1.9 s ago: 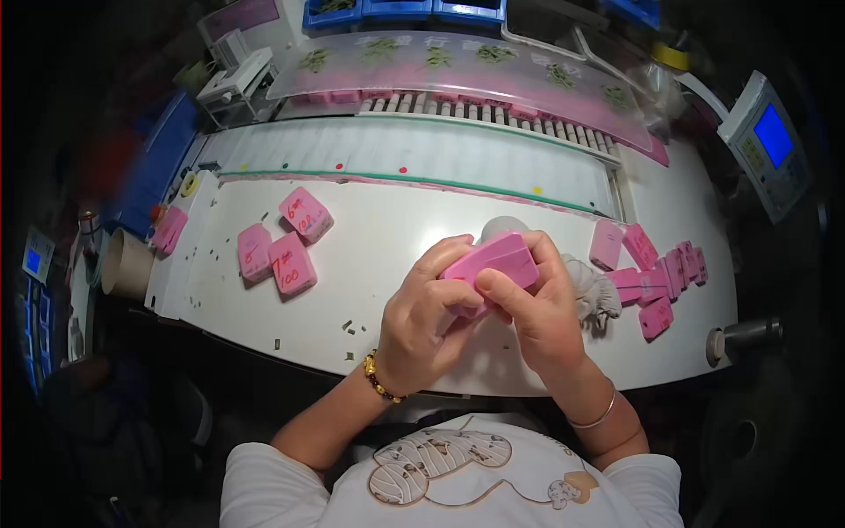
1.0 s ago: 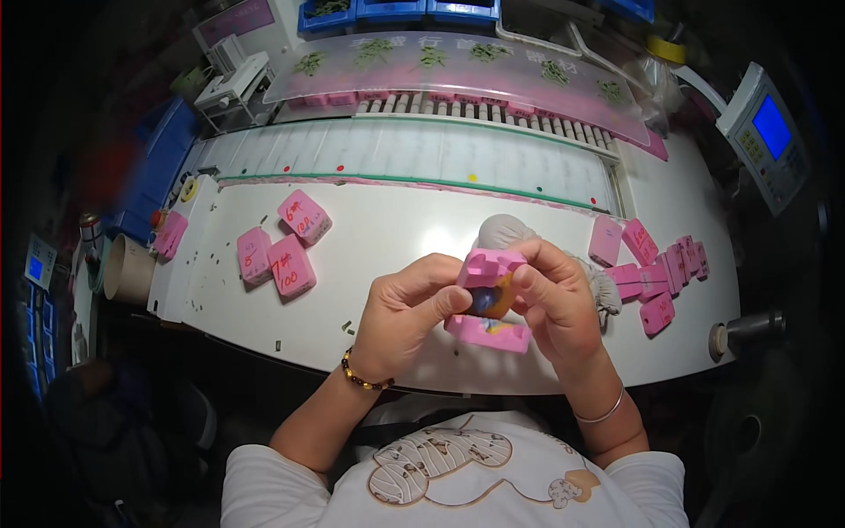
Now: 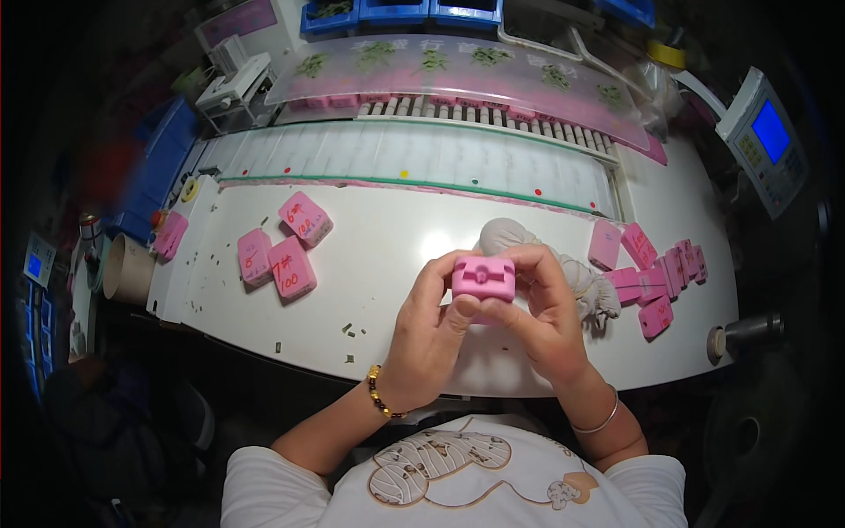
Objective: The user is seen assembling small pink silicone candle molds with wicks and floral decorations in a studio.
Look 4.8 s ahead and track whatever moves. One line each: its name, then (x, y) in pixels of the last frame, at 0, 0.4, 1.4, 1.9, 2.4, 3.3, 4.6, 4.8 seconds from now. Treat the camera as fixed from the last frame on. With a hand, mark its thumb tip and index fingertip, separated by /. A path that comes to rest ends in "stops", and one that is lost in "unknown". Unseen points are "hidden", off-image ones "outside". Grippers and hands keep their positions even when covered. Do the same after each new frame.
pink silicone mold: (483, 281) (478, 349) (269, 143) stops
pink silicone mold marked 6# 100: (306, 219) (306, 219) (306, 219) (429, 290) (519, 279) (501, 321) (475, 306) (476, 309)
left hand: (458, 288)/(468, 256) (474, 392)/(491, 319) (343, 171)/(314, 148) (446, 309)/(464, 233) (493, 419)/(517, 374) (495, 315)/(498, 329) (444, 312)/(467, 296) (444, 306)/(475, 298)
right hand: (484, 301)/(494, 265) (515, 362)/(503, 314) (486, 344)/(483, 326) (488, 303)/(470, 270) (562, 258)/(520, 232) (490, 348)/(493, 283) (469, 340)/(488, 301) (485, 339)/(490, 321)

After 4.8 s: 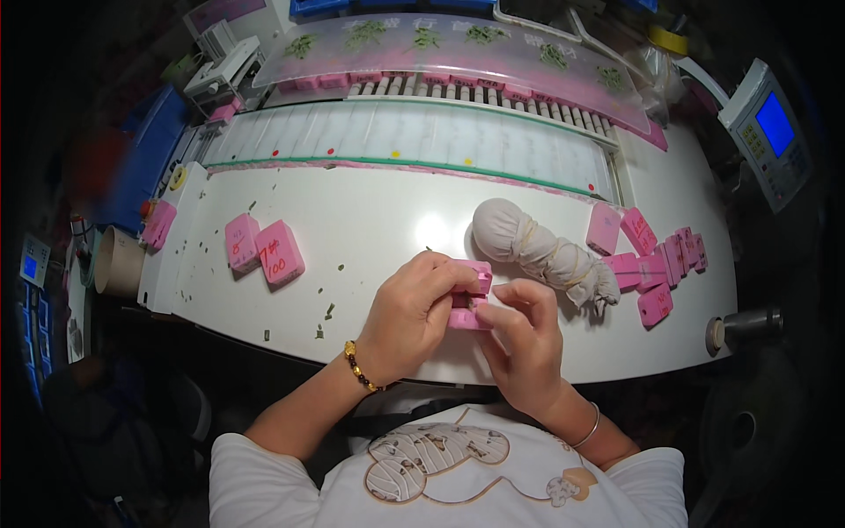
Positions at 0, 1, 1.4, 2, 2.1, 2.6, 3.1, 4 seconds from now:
pink silicone mold marked 6# 100: (469, 294) (463, 312) (462, 299) (462, 292) (467, 292) (465, 291) (468, 301) (497, 317)
tied gray cloth powder bag: (543, 253) (543, 253) (543, 253) (543, 253) (538, 252) (516, 243) (545, 265) (587, 239)
pink mold core with yellow band: hidden (463, 316) (466, 307) (482, 212) (461, 213) (447, 216) (447, 216) (439, 211)
green wax ring: hidden hidden hidden (484, 198) (462, 205) (450, 216) stops
left hand: (437, 290)/(469, 282) (473, 360)/(472, 264) (468, 345)/(466, 263) (471, 338)/(459, 239) (476, 339)/(464, 240) (475, 336)/(464, 236) (477, 331)/(461, 237) (482, 349)/(492, 336)
right hand: (479, 325)/(484, 307) (494, 347)/(519, 286) (454, 317)/(475, 251) (493, 220)/(489, 185) (474, 223)/(464, 189) (525, 280)/(499, 207) (523, 290)/(480, 257) (447, 220)/(459, 207)

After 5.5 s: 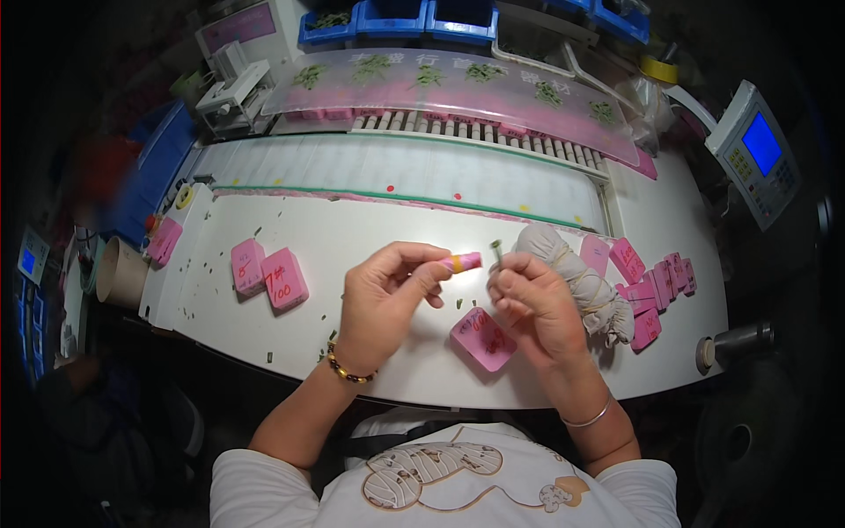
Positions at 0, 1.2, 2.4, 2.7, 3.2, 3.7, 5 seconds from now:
pink silicone mold marked 6# 100: (485, 339) (485, 339) (485, 339) (485, 339) (489, 339) (472, 316) (467, 307)
pink mold core with yellow band: (458, 264) (440, 275) (558, 215) (541, 231) (534, 237) (513, 322) (504, 298)
left hand: (441, 270)/(445, 256) (423, 279)/(430, 278) (473, 293)/(474, 257) (449, 303)/(453, 276) (472, 352)/(477, 317) (474, 340)/(459, 308) (473, 350)/(478, 293)
right hand: (503, 276)/(497, 266) (497, 62)/(504, 66) (566, 245)/(561, 226) (552, 244)/(552, 231) (544, 243)/(537, 225) (530, 329)/(525, 309) (514, 303)/(508, 276)

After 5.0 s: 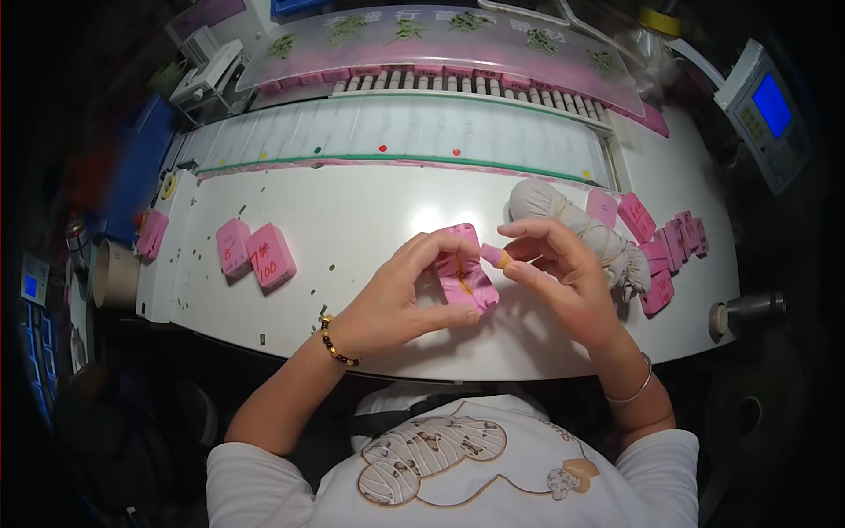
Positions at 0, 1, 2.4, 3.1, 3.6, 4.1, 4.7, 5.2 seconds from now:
pink silicone mold marked 6# 100: (463, 271) (459, 269) (462, 269) (467, 275) (457, 257) (466, 253) (470, 265) (303, 116)
pink mold core with yellow band: (500, 260) (469, 281) (463, 271) hidden hidden hidden hidden hidden
left hand: (471, 319)/(474, 256) (473, 320)/(472, 256) (470, 318)/(475, 249) (476, 321)/(493, 273) (463, 279)/(453, 232) (461, 252)/(461, 222) (467, 271)/(457, 249) (325, 132)/(308, 121)
right hand: (513, 265)/(505, 235) (496, 288)/(468, 272) (482, 272)/(487, 259) (483, 269)/(495, 259) (490, 285)/(491, 237) (480, 272)/(488, 235) (503, 269)/(497, 199) (499, 308)/(498, 253)

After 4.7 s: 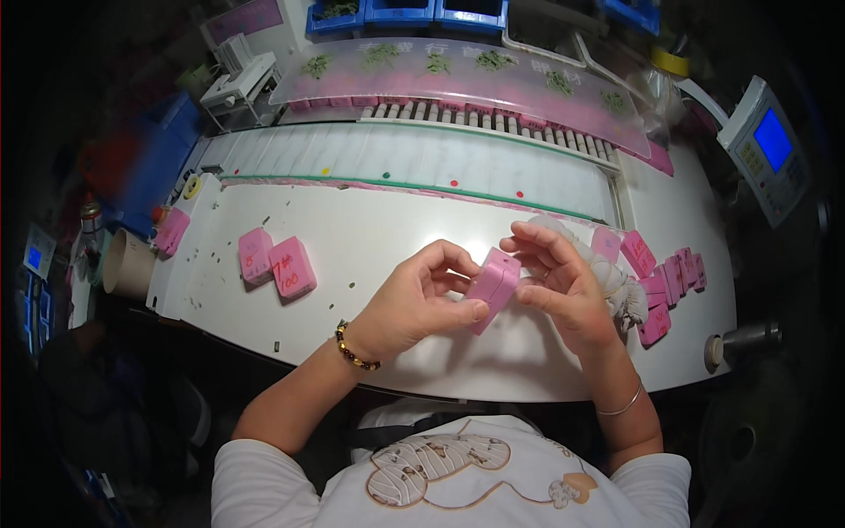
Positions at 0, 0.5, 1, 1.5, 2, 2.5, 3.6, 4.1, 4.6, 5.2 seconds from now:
pink silicone mold marked 6# 100: (492, 289) (343, 140) (287, 137) stops
pink silicone mold marked 7# 100: (292, 268) (292, 268) (292, 268) (402, 270) (533, 316) (548, 282) (509, 297) (463, 284) (480, 311) (464, 293)
flat pink mold insert with yellow knob: hidden hidden hidden hidden hidden (519, 331) (384, 260) stops
green wax ring: hidden hidden hidden hidden hidden hidden (488, 300) (459, 267) (488, 255) (526, 240)
left hand: (483, 297)/(475, 277) (353, 156)/(337, 142) (311, 235)/(303, 183) (399, 294)/(394, 244) (514, 316)/(511, 333) (503, 323)/(508, 345) (499, 333)/(501, 252) (435, 222)/(461, 234) (468, 252)/(474, 278) (437, 232)/(461, 231)
right hand: (515, 297)/(513, 234) (508, 334)/(510, 283) (504, 347)/(499, 305) (496, 343)/(500, 290) (504, 342)/(522, 253) (587, 260)/(534, 237) (506, 333)/(519, 267) (463, 360)/(465, 325) (494, 296)/(504, 283) (549, 240)/(560, 233)

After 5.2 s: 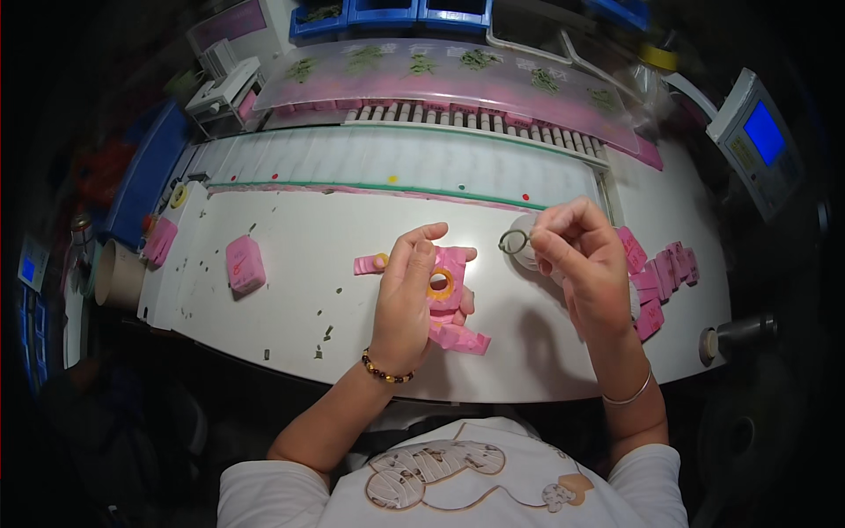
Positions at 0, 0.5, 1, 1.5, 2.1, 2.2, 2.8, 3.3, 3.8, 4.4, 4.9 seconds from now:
pink silicone mold marked 7# 100: (452, 298) (465, 350) (462, 342) (441, 287) (449, 308) (441, 296) (319, 229) (353, 254) (422, 278) (445, 265) (475, 277)
tied gray cloth powder bag: (535, 246) (535, 246) (535, 246) (535, 246) (538, 290) (543, 266) (519, 269) stops
flat pink mold insert with yellow knob: (371, 264) (371, 264) (371, 264) (371, 264) (371, 264) (371, 264) (371, 264) (457, 222) (497, 232) (515, 262) (498, 273)
green wax ring: (514, 242) (540, 130) (548, 81) hidden hidden hidden hidden hidden hidden hidden hidden
left hand: (423, 236)/(447, 235) (458, 290)/(478, 301) (455, 288)/(478, 298) (412, 228)/(453, 240) (416, 236)/(458, 232) (409, 235)/(452, 234) (282, 203)/(295, 184) (378, 270)/(330, 208) (437, 297)/(415, 232) (457, 295)/(435, 219) (469, 304)/(494, 253)
right hand: (536, 241)/(548, 234) (568, 113)/(573, 114) (550, 78)/(555, 81) (568, 222)/(565, 183) (521, 310)/(477, 297) (534, 297)/(493, 280) (464, 287)/(433, 229) (469, 239)/(452, 212) (500, 244)/(495, 238) (513, 273)/(511, 256) (484, 286)/(486, 264)

